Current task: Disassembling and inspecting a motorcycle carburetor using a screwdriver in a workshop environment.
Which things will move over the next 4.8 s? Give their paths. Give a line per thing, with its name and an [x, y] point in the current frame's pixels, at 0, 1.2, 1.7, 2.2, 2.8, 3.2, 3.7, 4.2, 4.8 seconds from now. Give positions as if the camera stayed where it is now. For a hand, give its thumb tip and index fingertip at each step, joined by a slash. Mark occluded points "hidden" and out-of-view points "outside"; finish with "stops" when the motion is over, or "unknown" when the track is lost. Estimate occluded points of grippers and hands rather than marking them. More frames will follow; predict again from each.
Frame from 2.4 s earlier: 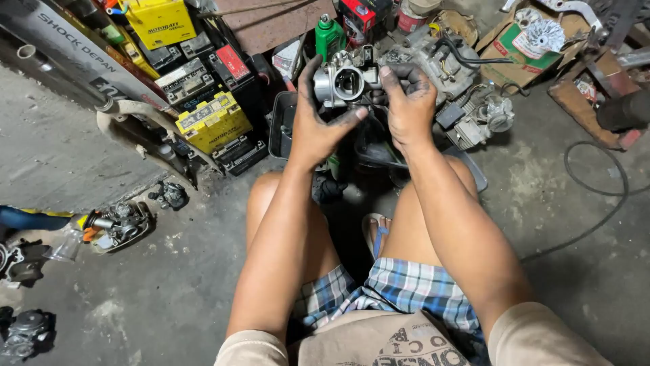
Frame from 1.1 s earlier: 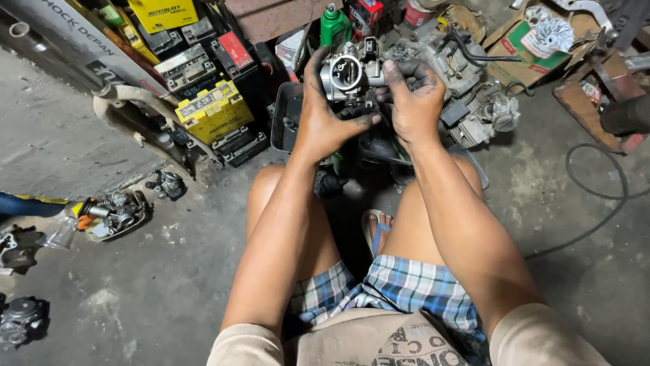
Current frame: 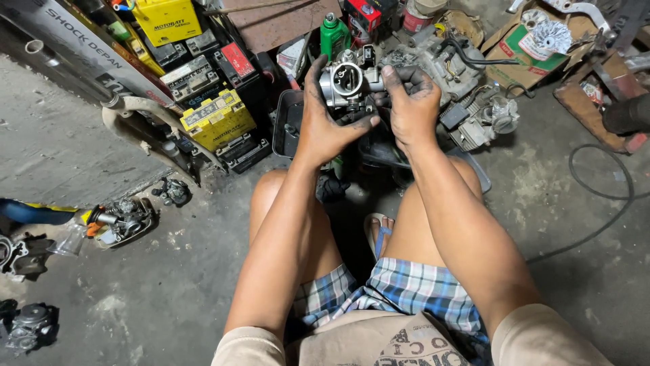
small silver carburetor: [349, 80] [367, 71] [374, 87] [390, 83] [472, 93] [492, 120] [513, 124] [493, 120] hidden
left hand: [374, 119]/[322, 58] [341, 89]/[322, 58] [360, 104]/[347, 72] [372, 108]/[360, 73] [436, 113]/[426, 93] [476, 132]/[475, 116] [534, 129]/[518, 121] [525, 114]/[483, 99] [533, 141]/[499, 144]
right hand: [387, 68]/[392, 80] [406, 61]/[408, 64] [410, 80]/[412, 72] [413, 86]/[420, 68] [473, 97]/[497, 77] [483, 128]/[529, 101] [506, 152]/[525, 109] [474, 133]/[516, 97] [525, 133]/[525, 129]

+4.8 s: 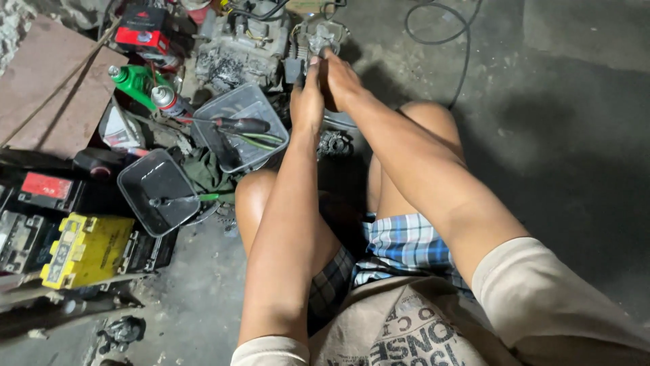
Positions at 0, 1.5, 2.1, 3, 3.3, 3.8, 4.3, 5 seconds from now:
left hand: [315, 61]/[310, 77] [326, 94]/[310, 91] [305, 110]/[300, 117] [293, 124]/[291, 115] [290, 119]/[285, 120] [288, 123]/[280, 126] [288, 129]/[278, 135] [297, 124]/[292, 124]
right hand: [321, 52]/[326, 45] [294, 82]/[305, 85] [312, 97]/[325, 103] [298, 111]/[302, 99] [294, 110]/[298, 103] [294, 112]/[293, 91] [294, 116]/[288, 98] [284, 109]/[288, 78]

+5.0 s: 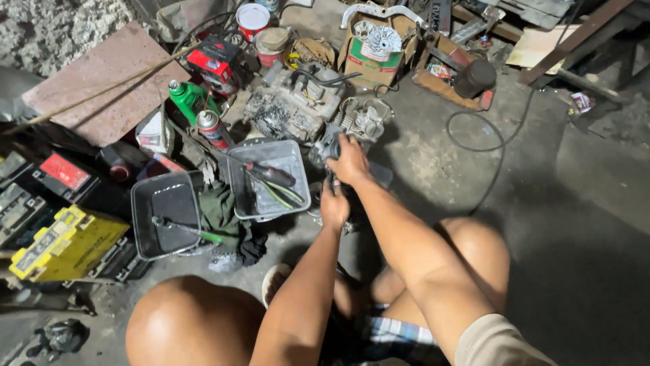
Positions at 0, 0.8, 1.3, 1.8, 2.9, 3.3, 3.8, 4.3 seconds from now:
large carburetor with black cap: [328, 148] [281, 120] [197, 168] [167, 163] [154, 192] [159, 188] [151, 188] [144, 186]
left hand: [335, 178]/[330, 175] [256, 141]/[271, 133] [169, 148]/[183, 143] [159, 158]/[165, 152] [112, 164]/[189, 148] [114, 169]/[183, 135] [98, 169]/[170, 142] [159, 162]/[164, 153]
right hand: [329, 161]/[342, 135] [300, 112]/[318, 78] [228, 158]/[228, 117] [198, 151]/[200, 105] [215, 201]/[206, 129] [215, 196]/[215, 129] [215, 181]/[198, 128] [210, 187]/[210, 108]

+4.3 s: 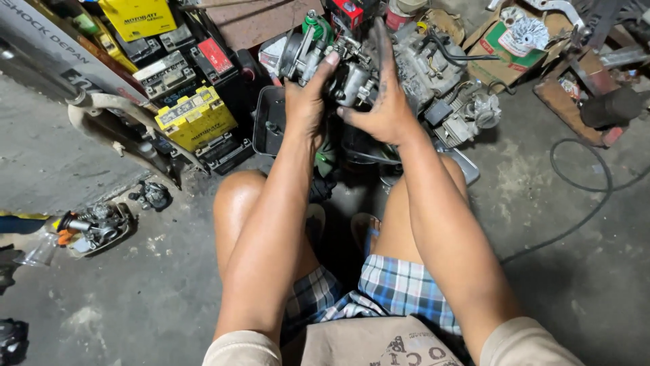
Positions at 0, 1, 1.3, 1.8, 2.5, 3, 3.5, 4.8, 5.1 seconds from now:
large carburetor with black cap: [330, 69] [339, 70] [342, 64] [348, 67] [322, 79] [311, 67] [307, 69] [349, 57] [352, 57]
black-handled screwdriver: hidden hidden hidden hidden [370, 114] [365, 109] [364, 96] [281, 67] [283, 61]
left hand: [335, 57]/[311, 61] [367, 72]/[312, 49] [374, 77]/[315, 48] [305, 34]/[320, 46] [321, 62]/[328, 67] [308, 52]/[320, 57] [264, 56]/[306, 46] [285, 47]/[330, 49] [292, 45]/[330, 51]
right hand: [337, 107]/[385, 26] [346, 112]/[367, 72] [349, 106]/[380, 57] [344, 103]/[388, 51] [385, 94]/[391, 82] [366, 127]/[376, 106] [375, 115]/[376, 90] [360, 81]/[368, 47] [363, 78]/[375, 44]

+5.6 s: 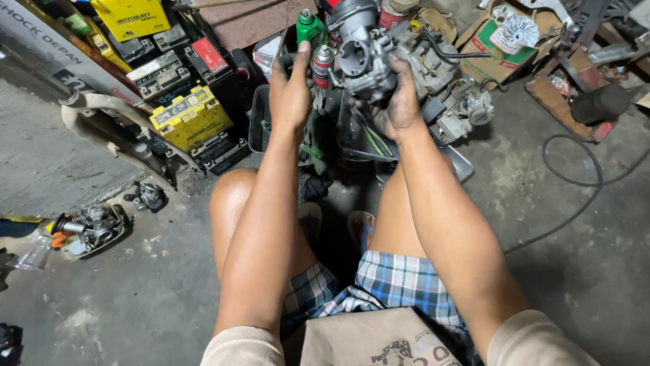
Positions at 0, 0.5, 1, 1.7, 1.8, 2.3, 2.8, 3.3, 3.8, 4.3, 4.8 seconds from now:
large carburetor with black cap: [363, 51] [364, 72] [338, 74] [337, 67] [339, 66] [339, 67] [340, 65] [340, 66] [344, 69] [339, 66] [339, 61]
left hand: [303, 46]/[303, 58] [321, 53]/[329, 39] [303, 42]/[303, 44] [301, 44]/[315, 50] [300, 43]/[316, 50] [294, 44]/[306, 37] [300, 45]/[302, 48] [298, 43]/[314, 55] [318, 51]/[316, 55] [300, 45]/[317, 60] [287, 45]/[307, 47]
right hand: [391, 58]/[362, 62] [399, 67]/[346, 92] [369, 69]/[361, 61] [375, 64]/[367, 65] [379, 65]/[376, 56] [382, 61]/[374, 58] [378, 63]/[374, 59] stops

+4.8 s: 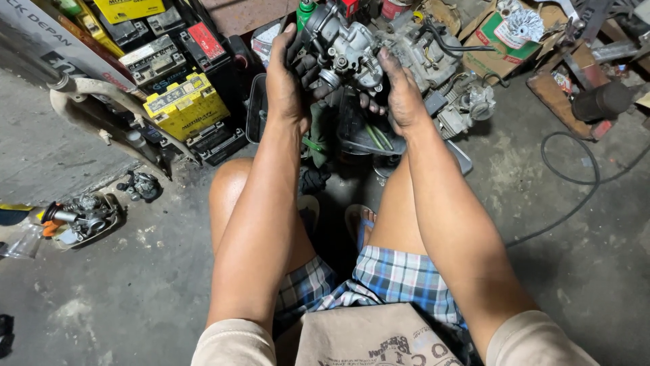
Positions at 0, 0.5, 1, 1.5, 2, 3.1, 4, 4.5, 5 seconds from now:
black-handled screwdriver: [280, 30] [280, 29] [282, 26] hidden hidden [288, 47] [288, 46] [279, 47] [279, 44]
left hand: [290, 30]/[310, 33] [291, 31]/[308, 32] [290, 30]/[308, 26] [288, 31]/[306, 27] [289, 31]/[312, 29] [318, 40]/[300, 66] [318, 40]/[322, 56] [324, 41]/[292, 48] [341, 45]/[294, 21]
right hand: [384, 55]/[376, 51] [381, 56]/[361, 59] [380, 65]/[363, 66] [382, 67]/[371, 59] [381, 63]/[364, 62] [379, 59]/[360, 65] [378, 63]/[360, 68] [370, 68]/[377, 48] [372, 72]/[384, 55]

